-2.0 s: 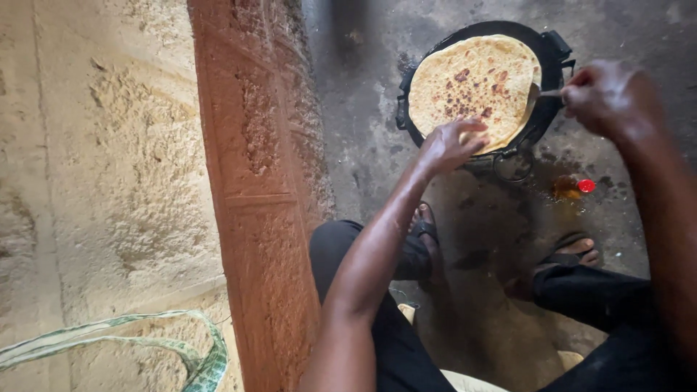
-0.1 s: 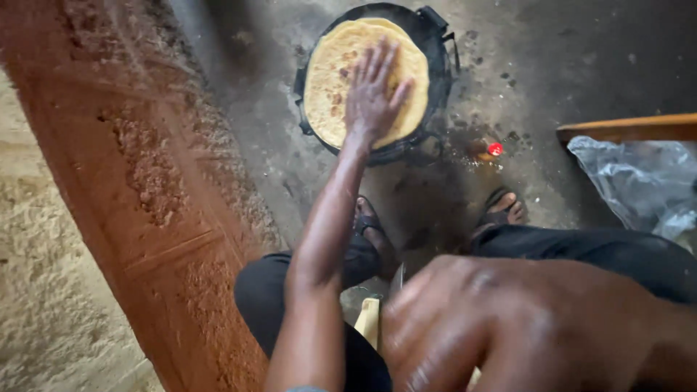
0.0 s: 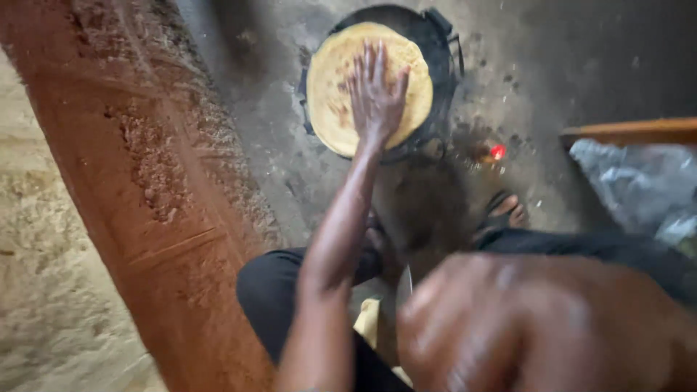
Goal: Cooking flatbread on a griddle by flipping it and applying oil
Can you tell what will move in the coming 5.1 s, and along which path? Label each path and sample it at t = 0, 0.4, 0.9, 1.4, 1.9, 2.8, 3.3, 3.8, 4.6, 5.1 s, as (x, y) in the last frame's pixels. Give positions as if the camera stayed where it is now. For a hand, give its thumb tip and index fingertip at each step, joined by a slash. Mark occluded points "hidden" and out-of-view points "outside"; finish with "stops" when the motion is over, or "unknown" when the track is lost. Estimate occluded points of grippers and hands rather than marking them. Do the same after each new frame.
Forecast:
stack of browned flatbreads: (369, 89) (354, 93) (370, 91) (363, 90) (348, 95) (349, 104) (352, 104) (358, 98) (375, 92) (367, 89)
metal spoon: (407, 281) (429, 135) (439, 64) (421, 69) (472, 115) (531, 169) (568, 19) hidden hidden hidden
oil bottle with red cap: (489, 155) (489, 155) (489, 155) (489, 155) (489, 155) (492, 133) (466, 70) (440, 80) (459, 11) outside
left hand: (409, 73)/(385, 44) (398, 71)/(368, 47) (403, 95)/(388, 57) (353, 79)/(358, 66) (338, 85)/(337, 75) (348, 97)/(355, 85) (356, 87)/(361, 86) (370, 72)/(368, 71) (420, 87)/(411, 44) (393, 63)/(369, 39)
right hand: outside (425, 156)/(392, 154) (461, 29)/(453, 42) (438, 55)/(423, 70) (560, 83)/(547, 90) (475, 129)/(498, 129) (460, 107)/(488, 33) (424, 117)/(464, 75) (429, 60)/(475, 9) (435, 50)/outside

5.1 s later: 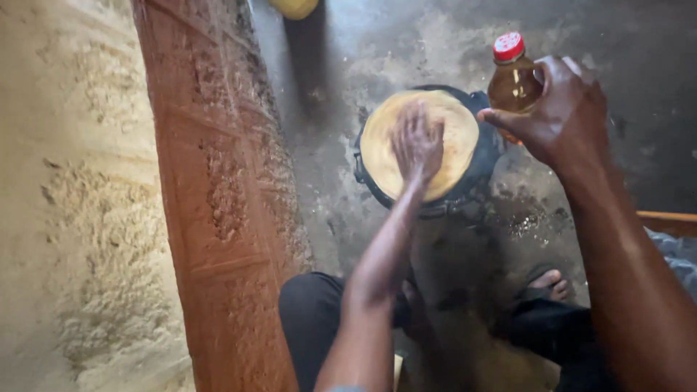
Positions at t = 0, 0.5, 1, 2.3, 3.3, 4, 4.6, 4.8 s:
oil bottle with red cap: (514, 85) (530, 87) (544, 76) (542, 130) (554, 144) (534, 222) (534, 229) (539, 237)
left hand: (445, 126)/(427, 105) (459, 139)/(448, 112) (461, 153)/(458, 121) (452, 142)/(447, 121) (445, 158)/(443, 125) (459, 175)/(463, 139) (429, 129)/(420, 110) (457, 151)/(456, 117)
right hand: (483, 121)/(527, 87) (488, 122)/(534, 83) (487, 113)/(540, 82) (495, 155)/(523, 115) (525, 167)/(548, 117) (516, 235)/(531, 215) (540, 242)/(553, 226) (561, 223)/(563, 220)

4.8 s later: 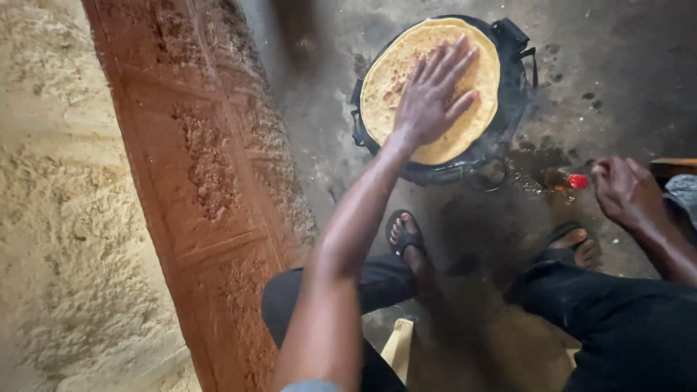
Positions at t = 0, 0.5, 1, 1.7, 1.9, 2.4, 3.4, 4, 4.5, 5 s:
stack of browned flatbreads: (429, 91) (430, 93) (442, 94) (421, 113) (398, 112) (447, 101) (433, 85) (435, 92) (542, 117) outside
metal spoon: hidden (645, 110) (543, 74) (457, 82) (510, 53) (559, 62) (543, 72) (531, 106) (517, 146) hidden
left hand: (477, 92)/(474, 49) (473, 74)/(452, 44) (479, 76)/(459, 47) (364, 83)/(398, 79) (337, 97)/(370, 96) (481, 119)/(492, 76) (465, 112)/(464, 73) (418, 68)/(410, 49) (628, 11)/(684, 18) outside
right hand: (598, 170)/(600, 166) outside/(690, 90) (575, 43)/(563, 64) (496, 77)/(471, 89) (554, 38)/(521, 49) (605, 9)/(568, 34) (572, 40)/(548, 69) (505, 63)/(485, 74) (483, 189)/(491, 176) unknown

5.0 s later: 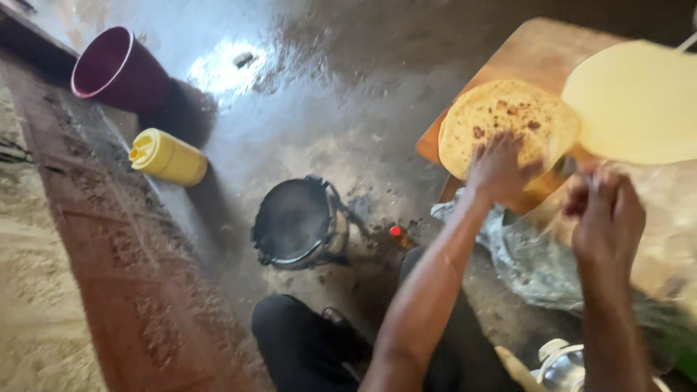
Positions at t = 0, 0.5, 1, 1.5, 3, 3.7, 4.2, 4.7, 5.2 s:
metal spoon: (583, 174) (625, 176) (619, 180) (561, 189) (580, 165) (519, 151) stops
pale round of raw dough: (637, 101) (637, 101) (637, 101) (637, 101) (637, 101) (637, 101) (647, 111) (627, 116) (498, 174)
left hand: (538, 156)/(522, 126) (442, 147)/(431, 146) (441, 150)/(442, 140) (447, 147)/(438, 137) (546, 190)/(538, 146) (501, 191)/(504, 168) (588, 154)/(599, 135) (561, 137)/(574, 118) (523, 159)/(528, 148)
right hand: (610, 173)/(583, 170) (656, 190)/(630, 180) (653, 191)/(627, 183) (561, 196)/(562, 184) (604, 176)/(591, 170) (541, 168)/(540, 161) outside (656, 91)/(653, 93) (569, 311)/(560, 298)

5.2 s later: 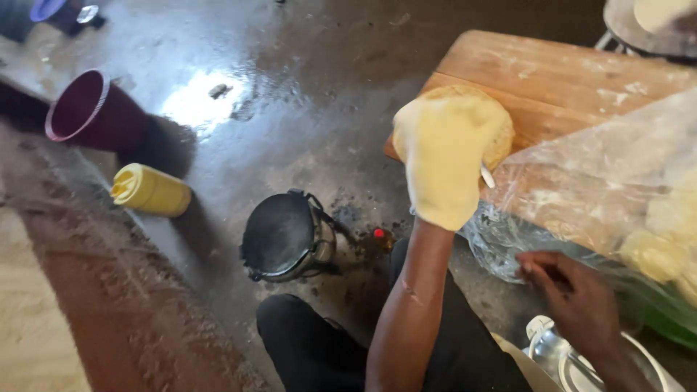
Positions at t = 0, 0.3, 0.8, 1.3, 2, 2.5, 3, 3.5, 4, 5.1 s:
metal spoon: (486, 174) (486, 174) (453, 135) (386, 121) (292, 151) (206, 180) (206, 178) (215, 177) (215, 172) (426, 129)
pale round of raw dough: (446, 155) (350, 196) (266, 274) (274, 257) (275, 226) (272, 225) (271, 224) (273, 224) (271, 224) (274, 239)
left hand: (468, 141)/(469, 131) (374, 179)/(379, 175) (284, 240)/(291, 245) (264, 227)/(269, 226) (286, 218)/(269, 216) (291, 217)/(266, 208) (288, 210)/(260, 212) (294, 212)/(277, 210) (296, 212)/(277, 203) (399, 172)/(402, 165)
right hand: (527, 267)/(519, 258) (494, 259)/(495, 254) (484, 139)/(489, 137) (408, 128)/(409, 132) (292, 176)/(290, 173) (280, 186)/(284, 186) (284, 183)/(287, 183) (283, 196)/(288, 197) (281, 181)/(284, 180) (557, 70)/(548, 79)

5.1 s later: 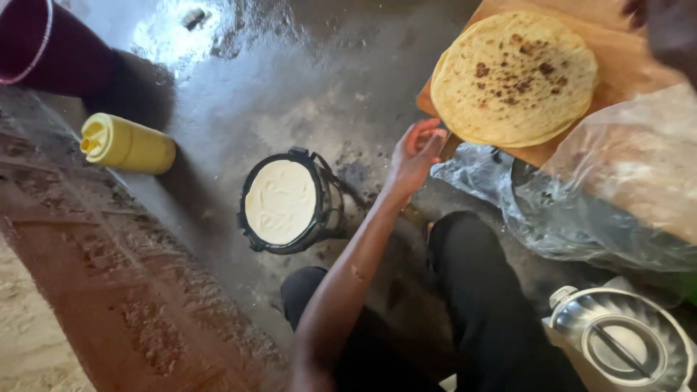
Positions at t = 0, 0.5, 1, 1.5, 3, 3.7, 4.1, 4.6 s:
stack of browned flatbreads: (514, 78) (487, 80) (474, 93) (303, 171) (284, 185) (282, 192) (276, 194) (283, 198)
metal spoon: (494, 97) (624, 71) (600, 71) (365, 126) (292, 146) (306, 143) (267, 166) (301, 103)
left hand: (441, 134)/(441, 123) (422, 97)/(417, 100) (413, 100)/(406, 100) (259, 192)/(260, 192) (295, 166)/(277, 158) (300, 177)/(279, 164) (260, 178)/(274, 181) (277, 180)/(279, 179)
right hand: (644, 0)/(626, 12) (534, 61)/(561, 60) (516, 75)/(546, 73) (316, 147)/(336, 136) (285, 123)/(296, 142) (307, 129)/(304, 140) (270, 157)/(272, 166) (284, 87)/(295, 111)

